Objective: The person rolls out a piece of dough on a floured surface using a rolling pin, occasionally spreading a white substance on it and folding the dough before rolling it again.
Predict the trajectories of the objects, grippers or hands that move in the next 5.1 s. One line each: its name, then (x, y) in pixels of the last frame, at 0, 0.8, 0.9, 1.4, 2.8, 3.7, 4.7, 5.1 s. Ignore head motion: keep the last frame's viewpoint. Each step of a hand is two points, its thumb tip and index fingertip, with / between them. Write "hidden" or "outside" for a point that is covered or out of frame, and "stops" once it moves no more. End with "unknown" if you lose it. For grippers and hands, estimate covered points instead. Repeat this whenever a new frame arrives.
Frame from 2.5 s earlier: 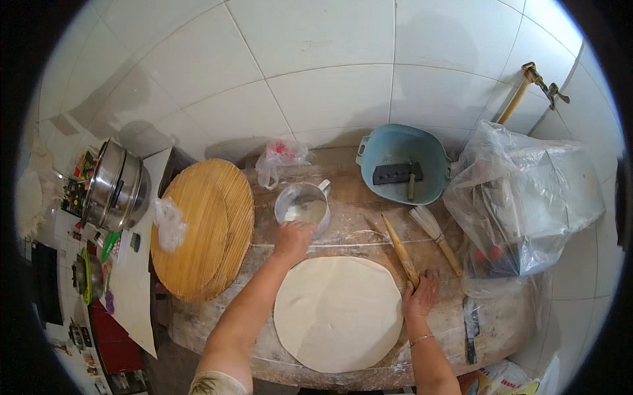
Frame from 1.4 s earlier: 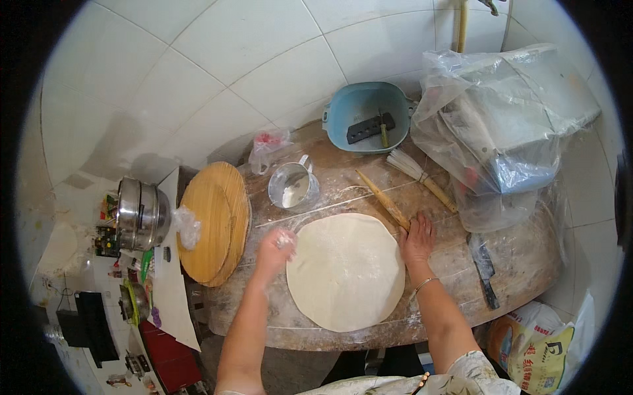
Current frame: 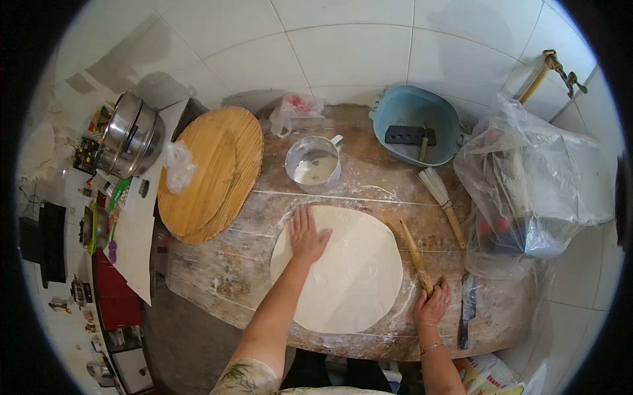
left hand: (331, 232)/(309, 210) (321, 174)/(323, 166) (324, 174)/(325, 167) (309, 190)/(310, 184) (366, 310)/(365, 281) (315, 245)/(305, 219) (322, 237)/(321, 211) (363, 307)/(365, 280)

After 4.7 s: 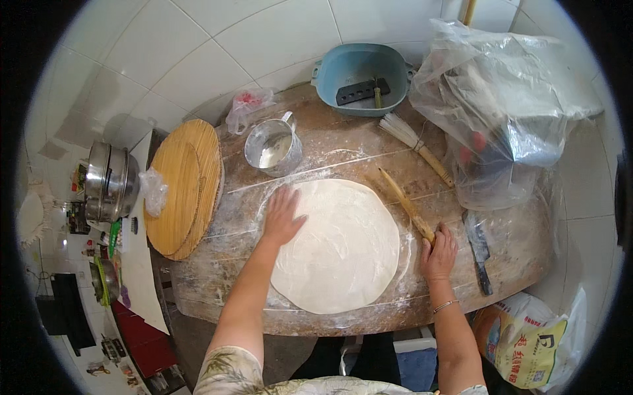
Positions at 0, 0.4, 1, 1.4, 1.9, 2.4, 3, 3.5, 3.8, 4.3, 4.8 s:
tapered wooden rolling pin: (408, 205) (409, 205) (409, 204) (419, 202) stops
left hand: (307, 218)/(298, 192) (369, 278)/(362, 249) (394, 299)/(402, 269) (374, 207)/(359, 177) (309, 272)/(285, 252) (313, 244)/(297, 219) (394, 301)/(396, 273) (299, 274)/(279, 253) (343, 208)/(326, 182) (364, 294)/(368, 269) (291, 235)/(277, 216)

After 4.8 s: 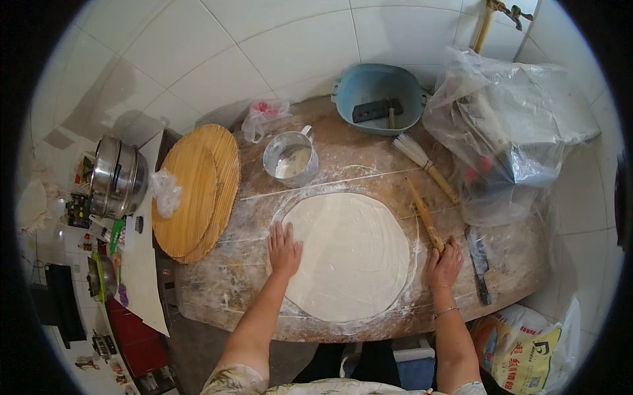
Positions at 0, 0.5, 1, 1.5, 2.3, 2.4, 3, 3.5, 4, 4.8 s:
sheet of white dough: (343, 257) (343, 257) (343, 257) (343, 257) (343, 257) (342, 260) (336, 247) (334, 247) (343, 248) (344, 265)
tapered wooden rolling pin: (426, 216) (432, 214) (444, 215) (447, 226) stops
left hand: (301, 245)/(289, 225) (354, 290)/(344, 265) (378, 265)/(368, 239) (316, 291)/(300, 280) (330, 306)/(331, 311) (327, 313)/(329, 317) (313, 264)/(316, 267) (321, 259)/(322, 251) (312, 227)/(312, 223) (333, 286)/(329, 264)
right hand: (437, 251)/(446, 245) (439, 248)/(449, 236) (451, 256)/(460, 239) (412, 279)/(412, 276) (387, 303)/(387, 307) (389, 309)/(388, 312) (388, 248)/(385, 253) (392, 238)/(392, 233) (383, 219)/(384, 215) (391, 275)/(394, 253)

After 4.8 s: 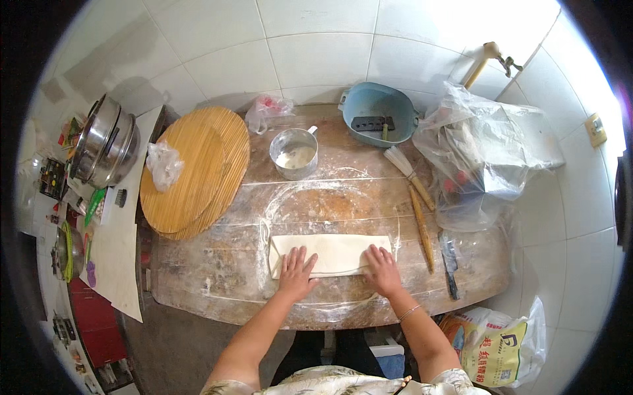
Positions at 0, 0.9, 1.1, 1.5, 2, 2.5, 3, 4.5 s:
sheet of white dough: (332, 255) (331, 262) (331, 265) (334, 267) (334, 256) (335, 259) (336, 254) (342, 239)
tapered wooden rolling pin: (422, 229) (386, 231) (358, 201) (331, 262) (340, 238) (334, 256) (337, 253) (344, 252)
left hand: (316, 276)/(314, 255) (284, 273)/(277, 269) (299, 299)/(294, 295) (316, 265)/(308, 244) (322, 230)/(322, 208) (316, 258)/(303, 234) (318, 246)/(311, 222) (325, 237)/(311, 215)
right hand: (370, 268)/(374, 249) (387, 260)/(390, 257) (368, 235)/(370, 229) (359, 271)/(359, 254) (364, 221)/(378, 204) (353, 256)/(371, 238) (364, 237)/(381, 222) (364, 234)/(381, 215)

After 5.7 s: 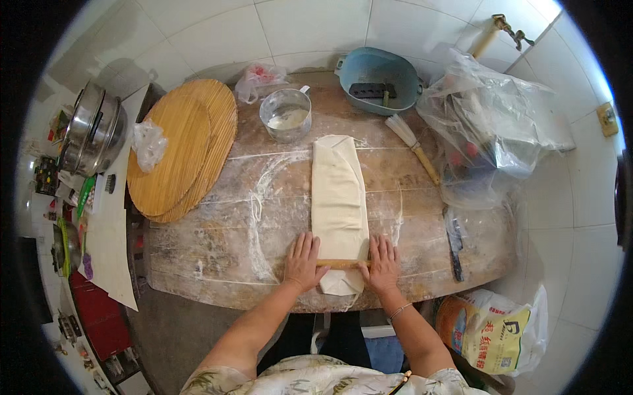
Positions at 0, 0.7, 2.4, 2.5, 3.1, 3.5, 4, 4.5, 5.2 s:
sheet of white dough: (339, 214) (339, 210) (301, 236) (300, 236) (318, 230) (334, 218) (334, 220) (337, 215) (332, 211)
tapered wooden rolling pin: (339, 264) (346, 248) (373, 233) (369, 231) (331, 134) (356, 245) (339, 247) (346, 288) (340, 258)
left hand: (327, 265)/(316, 238) (325, 229)/(311, 204) (242, 238)/(234, 234) (243, 239)/(235, 235) (309, 284)/(309, 284) (329, 284)/(325, 275) (322, 242)/(308, 219) (326, 312)/(322, 285) (326, 258)/(310, 231)
right hand: (361, 262)/(374, 240) (380, 223)/(395, 204) (373, 265)/(383, 258) (370, 265)/(380, 257) (357, 171)/(358, 163) (388, 258)/(385, 243) (356, 217)/(365, 194) (367, 296)/(378, 272) (358, 247)/(376, 222)

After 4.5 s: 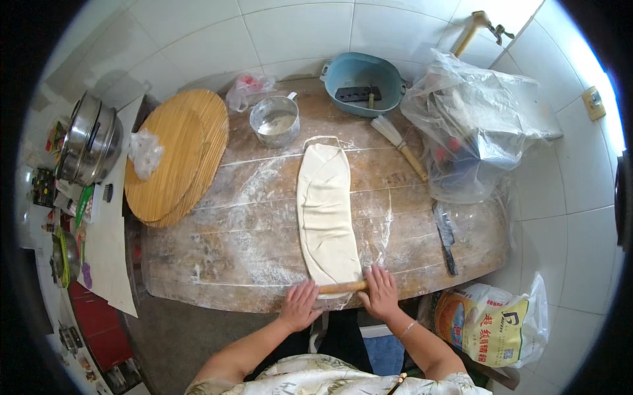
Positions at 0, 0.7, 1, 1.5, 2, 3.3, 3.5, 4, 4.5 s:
sheet of white dough: (326, 217) (321, 214) (325, 212) (323, 213) (326, 214) (324, 209) (326, 211) (323, 205) (321, 208)
tapered wooden rolling pin: (339, 288) (331, 258) (342, 292) (331, 249) (337, 283) (335, 245) (332, 227) (330, 234) (368, 188)
left hand: (321, 313)/(315, 286) (318, 260)/(301, 234) (318, 315)/(314, 288) (312, 230)/(292, 209) (324, 294)/(314, 267) (319, 267)/(312, 241) (319, 229)/(308, 203) (322, 242)/(307, 214) (288, 198)/(285, 194)
right hand: (360, 295)/(369, 271) (349, 248)/(364, 223) (366, 294)/(370, 283) (354, 211)/(368, 190) (355, 286)/(366, 264) (357, 252)/(357, 234) (350, 209)/(357, 186) (344, 232)/(353, 207) (376, 220)/(383, 213)

